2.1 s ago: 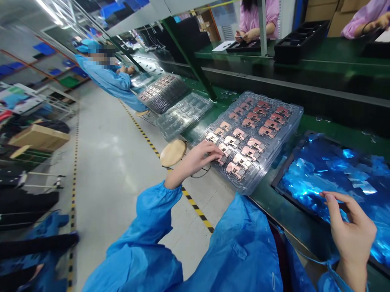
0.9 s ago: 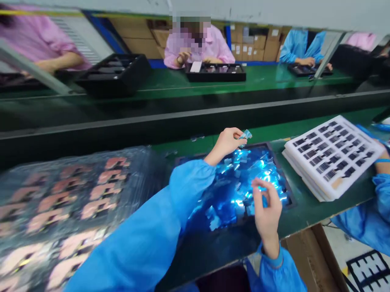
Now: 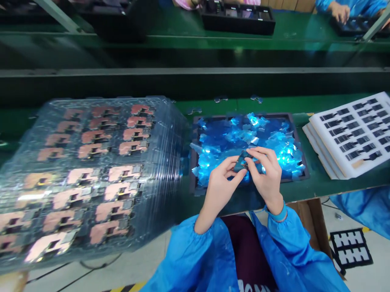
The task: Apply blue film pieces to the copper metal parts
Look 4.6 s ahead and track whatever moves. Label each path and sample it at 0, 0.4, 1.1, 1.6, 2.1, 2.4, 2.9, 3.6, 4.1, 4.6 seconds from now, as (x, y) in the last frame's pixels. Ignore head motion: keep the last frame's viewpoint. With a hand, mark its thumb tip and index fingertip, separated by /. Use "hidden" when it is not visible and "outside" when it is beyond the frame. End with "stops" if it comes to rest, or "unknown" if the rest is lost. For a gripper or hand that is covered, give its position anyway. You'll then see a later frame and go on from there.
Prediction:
copper metal part: (243, 161) (238, 163) (214, 156) (219, 162) outside (8, 198) (5, 212) stops
left hand: (248, 170)/(246, 160) (238, 167)/(238, 164) (218, 156)/(219, 157) (217, 159)/(220, 166) outside (8, 182)/(21, 183) (43, 272)/(57, 249) (252, 100)/(254, 99) (282, 101)/(280, 98) (245, 163)/(248, 160)
right hand: (250, 157)/(245, 151) (244, 163)/(238, 163) (264, 157)/(258, 153) (231, 163)/(227, 164) (234, 164)/(227, 162) (235, 165)/(229, 166) (237, 162)/(231, 162) (255, 164)/(244, 161) (269, 167)/(257, 166) (250, 154)/(251, 153)

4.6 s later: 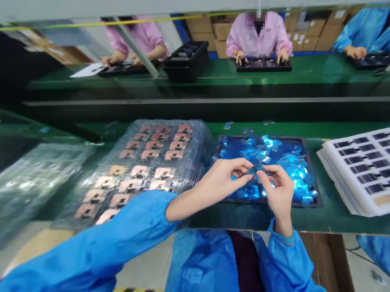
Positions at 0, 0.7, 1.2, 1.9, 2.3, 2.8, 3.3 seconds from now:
copper metal part: (254, 171) (238, 187) (226, 181) (220, 182) (96, 161) (112, 170) hidden
left hand: (253, 178)/(255, 176) (237, 190)/(238, 181) (226, 181)/(227, 174) (218, 182)/(221, 184) (94, 163)/(102, 159) (111, 166)/(118, 166) (268, 131)/(270, 129)
right hand: (258, 171)/(260, 170) (244, 181)/(238, 180) (240, 197)/(232, 198) (227, 186)/(229, 184) (243, 179)/(244, 179) (242, 181)/(238, 183) (254, 182)/(247, 184)

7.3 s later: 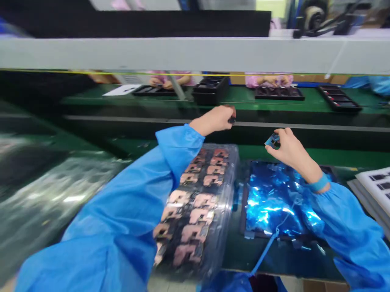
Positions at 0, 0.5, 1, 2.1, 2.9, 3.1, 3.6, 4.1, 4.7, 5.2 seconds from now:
dark metal part with blue film: (232, 118) (107, 213) hidden hidden hidden hidden hidden hidden hidden hidden
copper metal part: (273, 142) (234, 254) (239, 254) (272, 241) (267, 236) (264, 234) (263, 228) (265, 232) (160, 176) (163, 178)
left hand: (229, 125)/(233, 120) (119, 214)/(126, 201) outside/(167, 280) (272, 249)/(274, 239) (268, 244)/(267, 232) (265, 237)/(265, 225) (262, 226)/(260, 223) (262, 236)/(259, 233) (162, 175)/(166, 172) (222, 151)/(226, 150)
right hand: (267, 146)/(273, 133) (237, 279)/(230, 226) (239, 275)/(240, 231) (275, 243)/(273, 241) (277, 243)/(267, 245) (281, 252)/(273, 255) (292, 201)/(290, 197) (271, 241)/(271, 236) (268, 236)/(260, 231) (272, 226)/(263, 226)

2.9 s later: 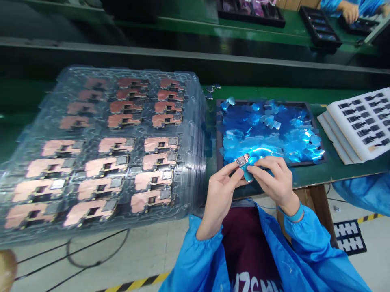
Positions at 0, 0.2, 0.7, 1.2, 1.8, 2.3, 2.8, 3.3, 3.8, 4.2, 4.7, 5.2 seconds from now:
copper metal part: (244, 165) (241, 164) (240, 161) (241, 163) (51, 113) (62, 117) (71, 120) stops
copper metal part: hidden hidden hidden hidden hidden (215, 82) (230, 103) (252, 133) (244, 156) (245, 158) (236, 150) (234, 145)
left hand: (246, 169)/(244, 162) (241, 163)/(242, 156) (238, 157)/(237, 157) (237, 161)/(236, 165) (54, 109)/(64, 106) (168, 70)/(177, 73) unknown
right hand: (254, 169)/(244, 171) (258, 174)/(251, 176) (269, 134)/(267, 132) (249, 169)/(248, 166) (245, 166)/(237, 164) (249, 157)/(239, 158) (265, 151)/(255, 149) (257, 144)/(258, 131) (252, 149)/(242, 154) (250, 150)/(245, 149) (253, 158)/(249, 160) (265, 132)/(263, 125)

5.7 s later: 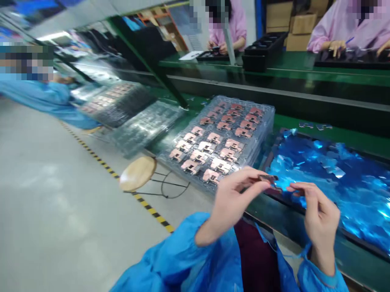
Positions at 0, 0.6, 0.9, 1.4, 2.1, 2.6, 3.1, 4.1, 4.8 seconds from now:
copper metal part: (271, 182) (214, 111) (211, 114) stops
copper metal part: hidden hidden hidden hidden hidden (321, 168) (289, 194) (286, 189) (281, 178)
left hand: (269, 176)/(268, 176) (216, 112)/(217, 111) (205, 116)/(208, 117) (190, 175)/(196, 172) (331, 134)/(331, 132) (317, 169)/(319, 167) (286, 196)/(289, 197) (287, 187)/(285, 182) (283, 175)/(282, 174)
right hand: (305, 188)/(292, 188) (300, 189)/(289, 188) (307, 190)/(295, 189) (302, 188)/(291, 188) (320, 199)/(305, 199) (320, 188)/(337, 177) (291, 194)/(290, 193) (291, 186)/(284, 184) (315, 174)/(317, 164)

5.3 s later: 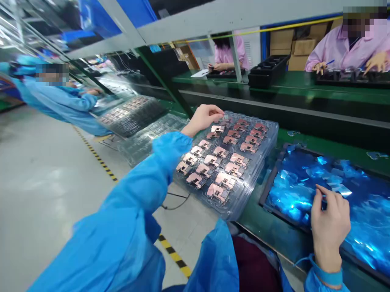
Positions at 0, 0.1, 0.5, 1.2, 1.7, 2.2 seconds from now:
left hand: (224, 118)/(225, 117) (224, 116)/(226, 116) (221, 119)/(223, 121) (223, 125)/(227, 123) (253, 115)/(255, 113) outside/(379, 157)
right hand: (319, 192)/(317, 186) (321, 193)/(319, 185) (320, 191)/(321, 183) (315, 191)/(315, 183) (318, 190)/(320, 178) (326, 195)/(325, 178)

